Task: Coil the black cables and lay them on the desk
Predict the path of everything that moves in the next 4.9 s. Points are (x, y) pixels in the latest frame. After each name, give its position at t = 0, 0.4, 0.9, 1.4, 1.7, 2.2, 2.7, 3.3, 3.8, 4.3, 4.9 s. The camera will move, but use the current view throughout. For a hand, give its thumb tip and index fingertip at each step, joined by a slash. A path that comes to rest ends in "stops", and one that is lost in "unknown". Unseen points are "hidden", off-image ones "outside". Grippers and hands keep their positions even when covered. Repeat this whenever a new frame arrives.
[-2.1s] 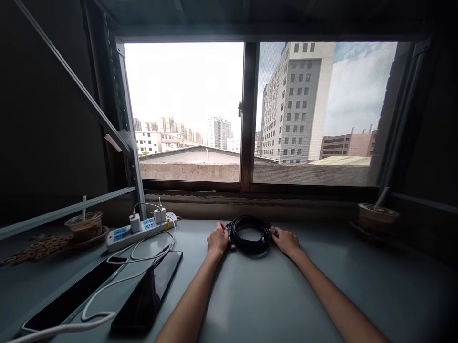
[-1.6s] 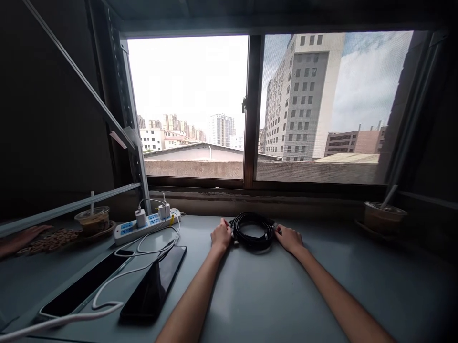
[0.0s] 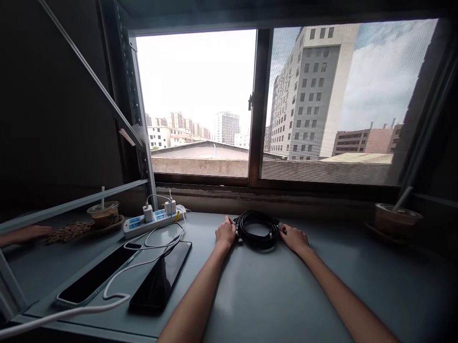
left hand: (232, 224)/(231, 223) (231, 224)/(231, 224) (231, 224)/(231, 223) (231, 224)/(231, 223) (231, 224)/(231, 223) (231, 223)/(231, 223) (231, 222)/(232, 225) (228, 220)/(229, 220) (229, 220)/(229, 219) (246, 199)/(246, 199) (238, 197)/(236, 202)

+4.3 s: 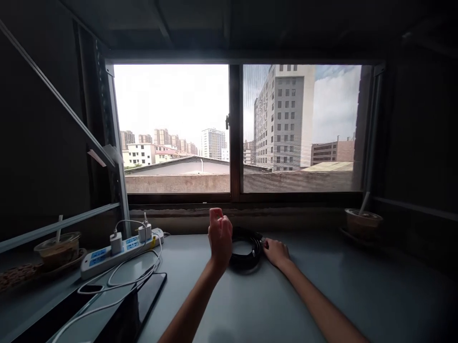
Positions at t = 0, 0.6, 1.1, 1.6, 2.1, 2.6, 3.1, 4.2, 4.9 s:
left hand: (223, 220)/(223, 220) (217, 217)/(215, 223) (201, 247)/(200, 256) (205, 250)/(205, 258) (206, 244)/(208, 261) (209, 247)/(211, 261) (208, 244)/(210, 258) (208, 248)/(208, 260) (259, 271)/(248, 258)

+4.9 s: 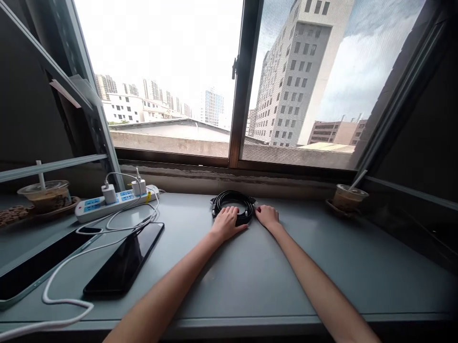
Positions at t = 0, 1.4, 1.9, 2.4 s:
short black HDMI cable: (234, 204) (189, 201) (206, 181) (235, 204)
thick black cable coil: (233, 209) (179, 208) (183, 201) (183, 201)
left hand: (248, 226)/(238, 216) (205, 199)/(202, 201) (198, 185)/(200, 186) (223, 190)/(222, 201)

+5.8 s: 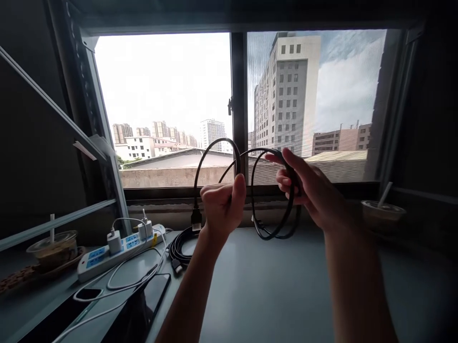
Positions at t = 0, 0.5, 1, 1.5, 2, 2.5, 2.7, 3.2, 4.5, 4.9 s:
short black HDMI cable: (254, 189) (272, 196) (254, 194) (260, 185) (253, 179) (275, 182) (278, 184) (255, 185) (239, 188) (245, 188)
left hand: (243, 181)/(228, 215) (267, 178)/(254, 179) (231, 170)/(228, 186) (241, 182)/(236, 195) (232, 179)/(226, 197) (259, 188)/(266, 203) (264, 194)/(270, 208) unknown
right hand: (280, 153)/(265, 167) (275, 170)/(270, 177) (266, 167)/(268, 171) (277, 164)/(300, 180) (259, 176)/(280, 189) (303, 157)/(317, 196) (297, 164)/(312, 208) (248, 195)/(261, 221) (248, 173)/(255, 154) (255, 167)/(258, 153)

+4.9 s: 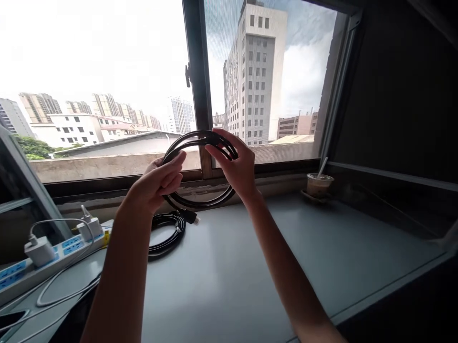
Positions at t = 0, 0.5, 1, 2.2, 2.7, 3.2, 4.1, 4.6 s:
short black HDMI cable: (199, 171) (207, 175) (205, 179) (208, 175) (194, 184) (200, 187) (201, 193) (214, 181)
left hand: (187, 154)/(176, 171) (180, 149)/(180, 170) (177, 149)/(182, 170) (202, 149)/(198, 162) (178, 149)/(175, 150) (184, 148)/(181, 157) (184, 160)/(182, 170) (186, 156)/(205, 161)
right hand: (209, 147)/(212, 132) (213, 145)/(212, 136) (206, 151)/(202, 139) (213, 143)/(214, 137) (199, 157)/(190, 142) (201, 153)/(200, 151) (205, 159)/(209, 152) (228, 151)/(233, 149)

